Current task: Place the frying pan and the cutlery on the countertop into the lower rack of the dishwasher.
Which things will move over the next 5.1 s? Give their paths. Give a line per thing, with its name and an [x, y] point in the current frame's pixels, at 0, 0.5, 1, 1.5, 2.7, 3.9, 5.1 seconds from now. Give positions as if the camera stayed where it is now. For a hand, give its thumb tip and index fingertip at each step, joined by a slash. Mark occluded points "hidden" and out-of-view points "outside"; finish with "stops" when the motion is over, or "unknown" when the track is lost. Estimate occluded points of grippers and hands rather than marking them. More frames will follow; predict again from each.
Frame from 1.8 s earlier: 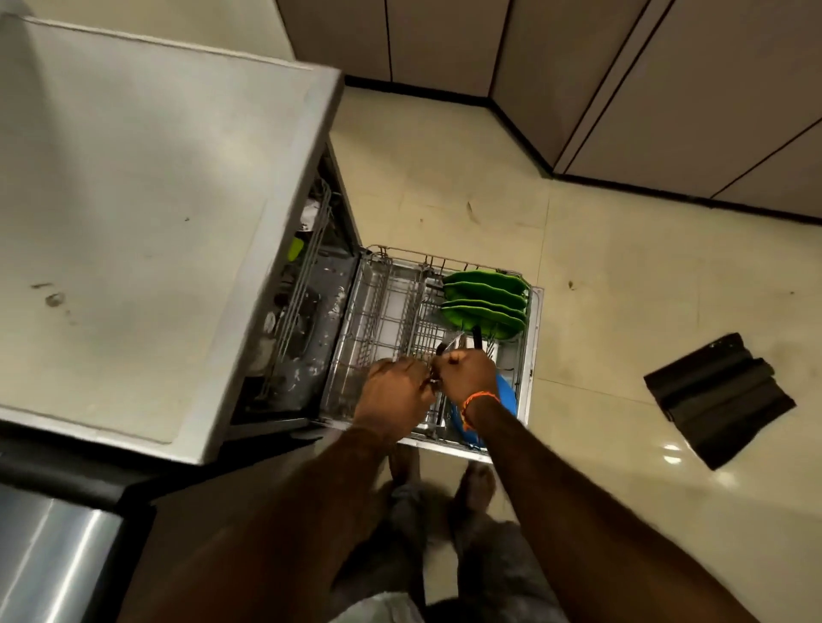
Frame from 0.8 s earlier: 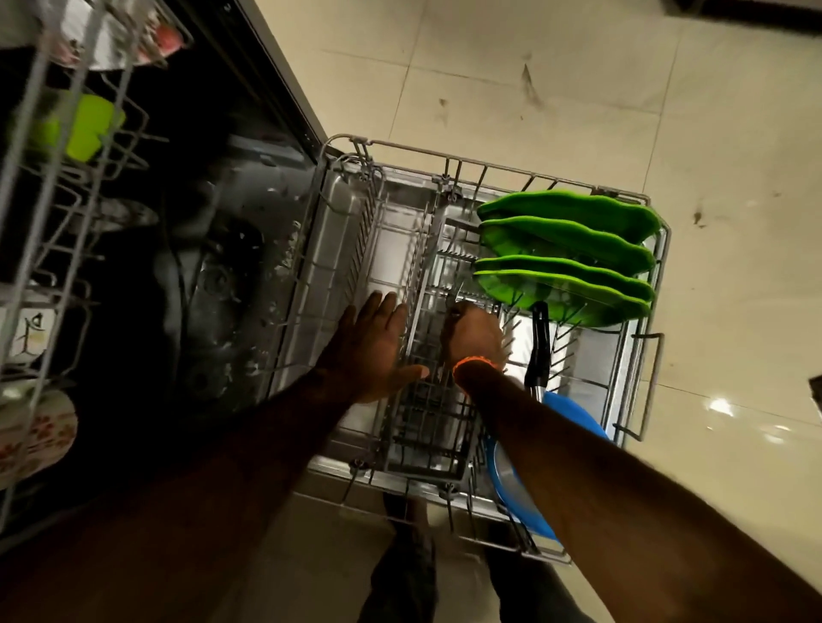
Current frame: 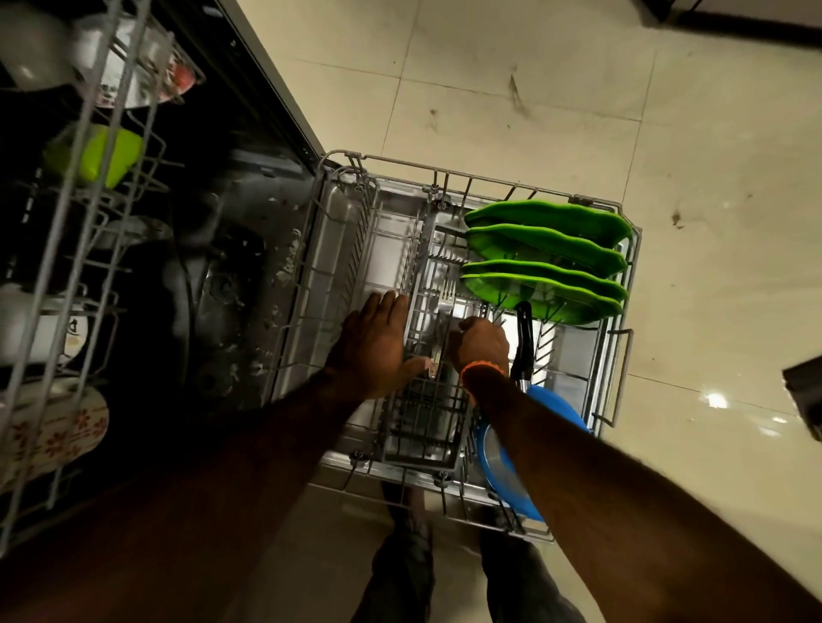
left hand: [431, 357]/[400, 291] [419, 369]/[391, 308] [429, 359]/[398, 305] [427, 367]/[386, 304] outside/[298, 521] unknown
right hand: [460, 331]/[463, 330] [431, 322]/[441, 330] [449, 320]/[451, 326] [455, 328]/[468, 324] outside unknown

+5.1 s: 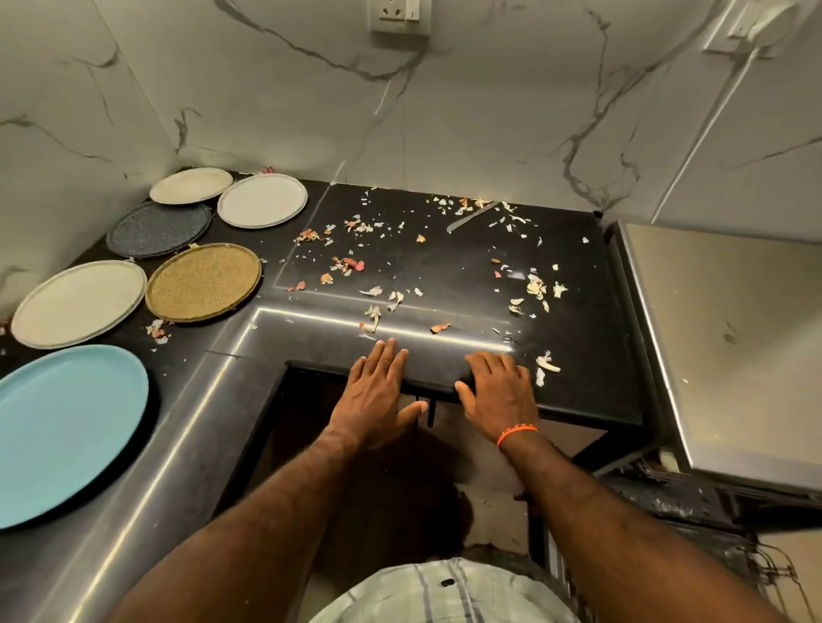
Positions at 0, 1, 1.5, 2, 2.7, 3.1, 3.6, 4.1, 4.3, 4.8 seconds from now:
steel table knife: [473, 216] [473, 216] [474, 240] [465, 247] [459, 255] [517, 278] [663, 384] outside outside outside
left hand: [426, 400]/[401, 345] [426, 257]/[405, 231] [434, 255]/[420, 228] [426, 259]/[417, 229] [417, 260]/[409, 230] [470, 287]/[468, 254] [616, 391]/[626, 343] [764, 600]/[803, 543] outside outside
right hand: [460, 388]/[470, 364] [437, 236]/[445, 225] [456, 256]/[462, 258] [469, 261]/[475, 258] [471, 264]/[470, 265] [509, 295]/[509, 298] [646, 414]/[644, 422] outside outside outside

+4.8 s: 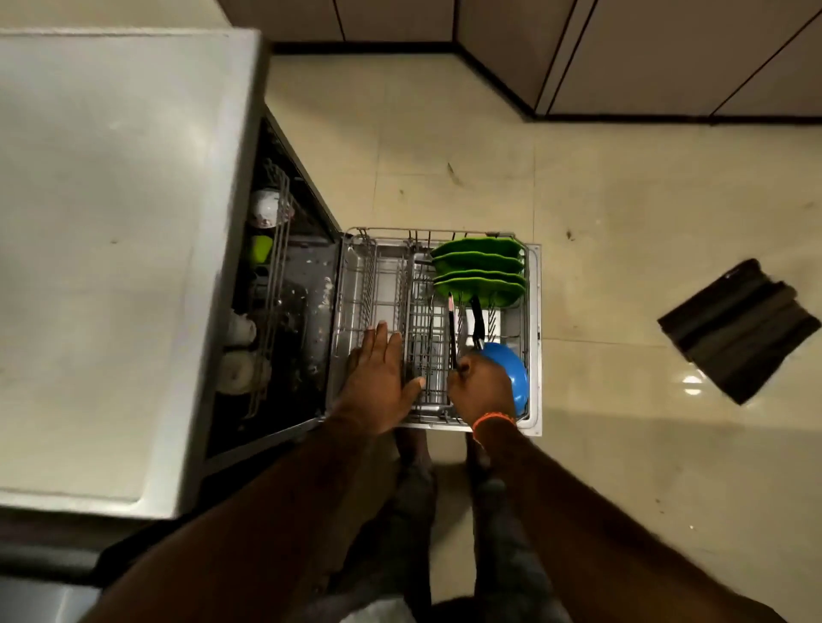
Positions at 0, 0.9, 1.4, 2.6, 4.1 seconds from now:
steel table knife: [453, 334] [428, 307] [428, 305] hidden hidden
left hand: [422, 372]/[391, 326] [407, 341]/[388, 324] [409, 339]/[389, 322] [451, 329]/[419, 279] [351, 495]/[238, 472]
right hand: [455, 374]/[457, 376] [421, 325]/[425, 315] [418, 328]/[426, 325] [460, 335]/[476, 281] [357, 476]/[302, 374]

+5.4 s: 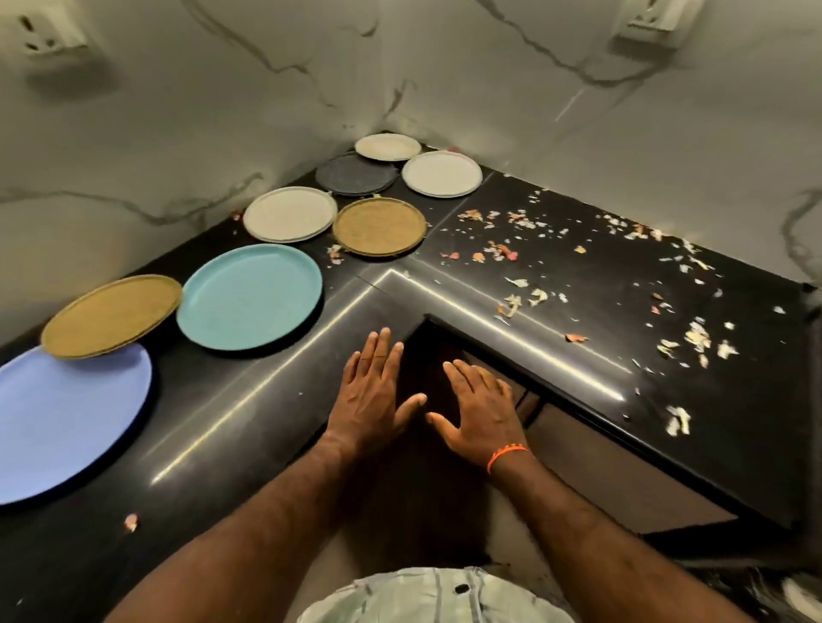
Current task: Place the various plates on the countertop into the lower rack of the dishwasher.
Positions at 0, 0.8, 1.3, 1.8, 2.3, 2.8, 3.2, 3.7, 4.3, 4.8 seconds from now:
large teal plate: [250, 297] [250, 297] [258, 296] [279, 284] [333, 265] [414, 341] [509, 404] [662, 554] outside outside
left hand: [422, 394]/[395, 342] [265, 326]/[213, 315] [272, 329]/[195, 326] [215, 315]/[198, 304] [260, 267]/[252, 256] [348, 302]/[349, 287] [453, 341]/[465, 335] [581, 473]/[599, 460] outside outside
right hand: [430, 414]/[449, 361] [319, 289]/[327, 258] [317, 292]/[306, 252] [340, 283]/[342, 231] [388, 294]/[405, 249] [420, 422]/[440, 350] [510, 494]/[511, 417] outside/[656, 606] outside outside

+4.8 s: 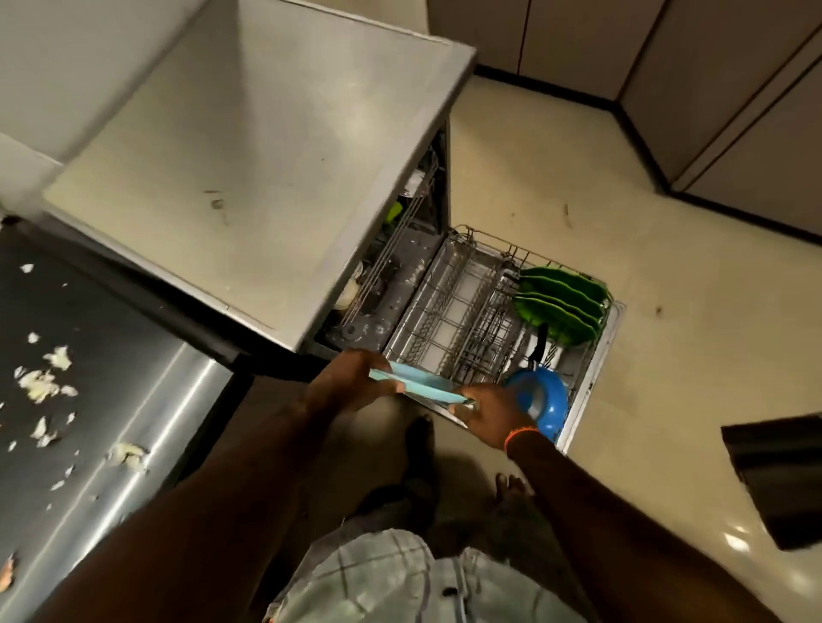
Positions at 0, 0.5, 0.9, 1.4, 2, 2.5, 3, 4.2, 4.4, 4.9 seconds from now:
large teal plate: [421, 384] [427, 356] [434, 348] stops
left hand: [402, 386]/[391, 377] [424, 366]/[409, 359] [431, 346]/[431, 345] [436, 336]/[436, 344] [436, 336]/[435, 341] [442, 355]/[423, 308] [446, 336]/[411, 284] outside outside outside
right hand: [450, 408]/[451, 397] [458, 381]/[448, 367] [472, 376]/[464, 358] [478, 376]/[469, 353] [477, 368]/[471, 352] [482, 367]/[484, 330] [482, 334]/[474, 288] [276, 597]/[210, 544] outside outside

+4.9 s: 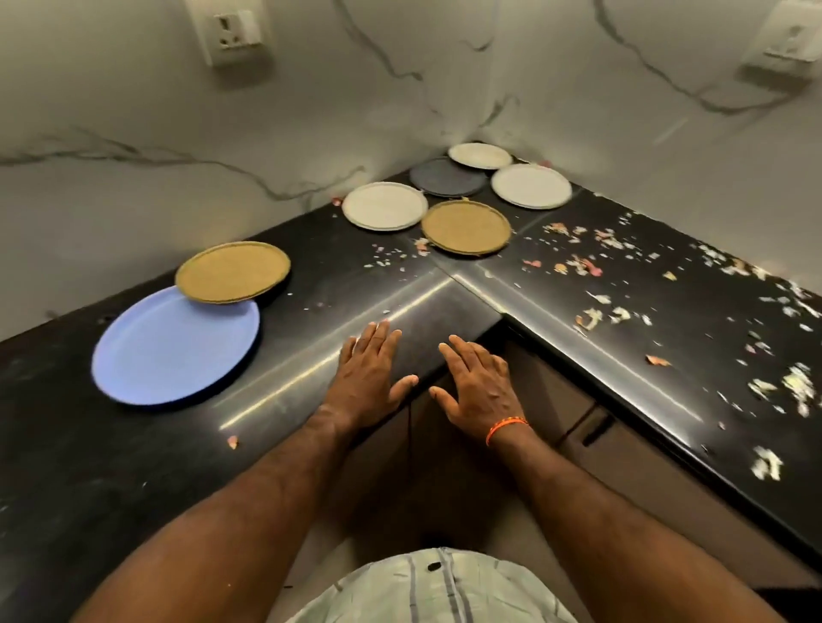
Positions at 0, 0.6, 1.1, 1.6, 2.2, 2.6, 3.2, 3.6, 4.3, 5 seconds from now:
large lavender plate: [175, 344] [175, 344] [175, 344] [164, 333] [170, 354] [233, 359] [383, 358] [525, 429] outside outside
left hand: [414, 375]/[396, 328] [277, 383]/[231, 357] [174, 408]/[164, 375] [139, 389]/[142, 373] [162, 406]/[134, 372] [218, 420]/[216, 392] [325, 403]/[340, 372] [479, 468]/[477, 429] outside outside
right hand: [433, 392]/[445, 346] [334, 373]/[325, 334] [272, 353]/[255, 328] [240, 354]/[217, 335] [250, 358]/[235, 353] [312, 377]/[301, 369] [445, 413]/[422, 388] [556, 524]/[549, 477] outside outside

